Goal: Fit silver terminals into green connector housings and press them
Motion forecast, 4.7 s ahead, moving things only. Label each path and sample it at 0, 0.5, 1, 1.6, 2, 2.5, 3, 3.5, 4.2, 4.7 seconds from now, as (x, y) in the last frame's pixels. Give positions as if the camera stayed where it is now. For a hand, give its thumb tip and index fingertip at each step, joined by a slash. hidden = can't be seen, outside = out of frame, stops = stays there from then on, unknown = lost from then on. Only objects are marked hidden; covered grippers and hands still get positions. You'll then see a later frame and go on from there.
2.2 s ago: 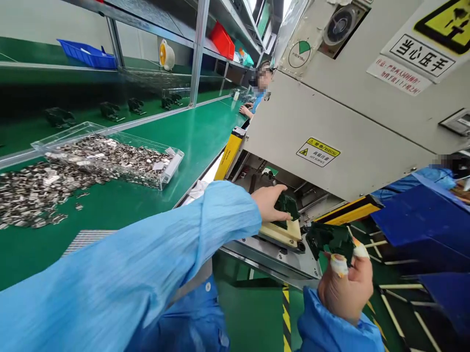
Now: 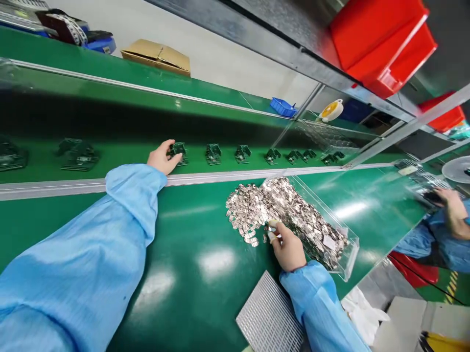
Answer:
green connector housing: (177, 153) (192, 152) stops
green connector housing: (77, 154) (77, 154) (88, 157) (198, 250) (203, 249) (278, 315) (284, 333) (280, 336) outside outside
small silver terminal: hidden hidden (291, 254) (293, 259) (310, 278) (300, 340) (298, 333) hidden hidden hidden
left hand: (181, 157)/(174, 141) (89, 158)/(46, 137) (108, 155)/(84, 133) (200, 273)/(196, 226) (203, 265)/(210, 227) outside/(284, 298) outside/(295, 317) (288, 348)/(288, 320) outside/(294, 348) outside
right hand: (273, 235)/(269, 228) (273, 236)/(274, 231) (293, 260)/(292, 256) (300, 271)/(293, 262) (312, 291)/(307, 280) (305, 350)/(310, 346) (289, 348)/(299, 337) outside/(300, 338) outside outside

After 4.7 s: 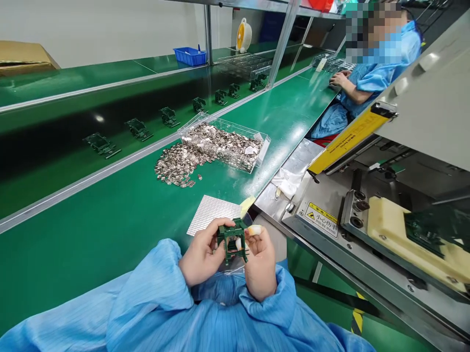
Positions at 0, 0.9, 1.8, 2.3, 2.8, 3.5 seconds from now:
green connector housing: (233, 242) (229, 200) (227, 206) (234, 214) (235, 216) (263, 243)
left hand: (231, 243)/(234, 228) (228, 205)/(228, 191) (225, 209)/(225, 196) (229, 218)/(232, 205) (229, 218)/(233, 206) (257, 242)/(267, 225)
right hand: (236, 238)/(246, 234) (234, 234)/(232, 244) (256, 234)/(257, 231) (238, 222)/(237, 219) (238, 220)/(236, 219) (265, 268)/(273, 220)

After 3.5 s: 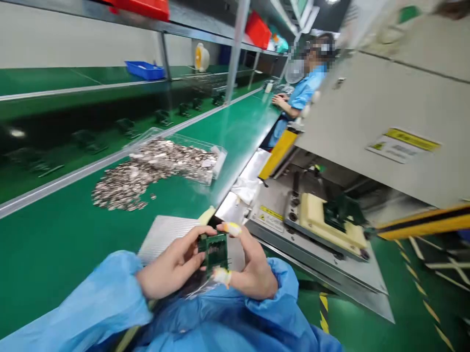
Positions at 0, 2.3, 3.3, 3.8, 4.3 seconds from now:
green connector housing: (339, 212) (34, 187) (2, 177) stops
left hand: (209, 253)/(220, 233) (31, 191)/outside outside outside outside

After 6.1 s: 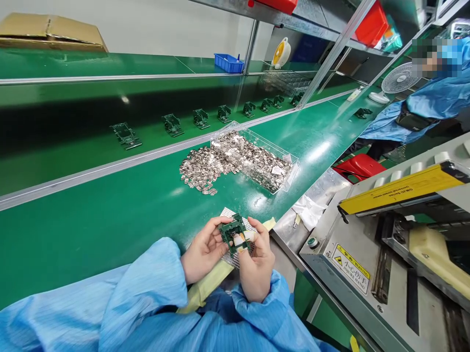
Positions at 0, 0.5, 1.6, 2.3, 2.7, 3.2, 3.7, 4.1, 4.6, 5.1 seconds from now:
green connector housing: (235, 235) (230, 236) (238, 253) (237, 260) (241, 265) (243, 222) (250, 222) (254, 225) (256, 223) (254, 220)
left hand: (233, 244)/(231, 223) (230, 238)/(229, 225) (244, 260)/(238, 239) (241, 266)/(237, 245) (245, 273)/(241, 251) (249, 229)/(241, 212) (251, 227)/(250, 212) (253, 230)/(255, 214) (257, 231)/(255, 214) (255, 230)/(253, 211)
right hand: (238, 244)/(236, 238) (237, 248)/(234, 237) (239, 258)/(249, 255) (240, 261)/(251, 262) (243, 270)/(254, 271) (264, 258)/(255, 257) (250, 255)/(245, 262) (246, 259)/(244, 262) (249, 262)/(245, 273) (250, 266)/(246, 277)

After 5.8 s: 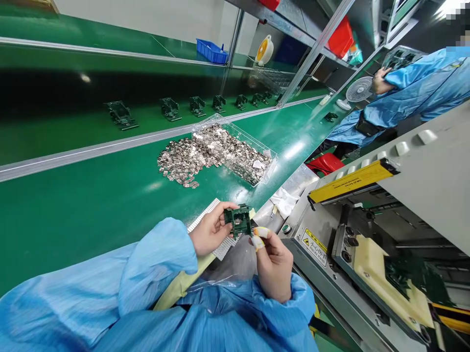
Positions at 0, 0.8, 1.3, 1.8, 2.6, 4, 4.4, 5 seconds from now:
green connector housing: (402, 275) (402, 275) (402, 275) (402, 275) (275, 250) (96, 121) (113, 119) (113, 119)
green connector housing: (239, 220) (242, 227) (242, 235) outside (404, 276) hidden hidden hidden
green connector housing: hidden hidden hidden hidden hidden outside outside (71, 170)
left hand: (238, 226)/(237, 211) (239, 231)/(241, 218) (247, 244)/(244, 225) (380, 285)/(385, 262) (286, 268)/(289, 239) (106, 125)/(75, 107) (35, 164)/(20, 153) unknown
right hand: (254, 237)/(250, 233) (241, 232)/(244, 229) (250, 259)/(262, 221) outside (432, 319)/(461, 305) (218, 167)/(216, 169) (208, 160)/(210, 161) (217, 165)/(224, 174)

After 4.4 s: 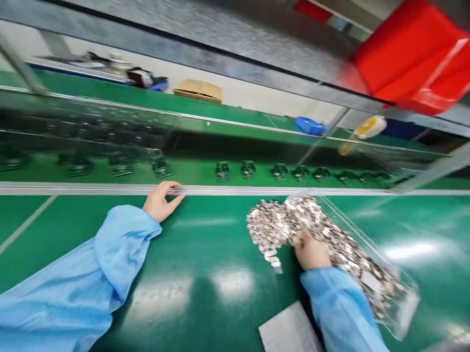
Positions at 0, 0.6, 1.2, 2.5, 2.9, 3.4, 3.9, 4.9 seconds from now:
green connector housing: (161, 166) (208, 218) (318, 339) outside outside outside outside outside
small silver terminal: hidden (323, 279) outside outside outside hidden hidden hidden
right hand: (293, 238)/(296, 242) (326, 273)/(326, 283) outside outside outside outside outside outside

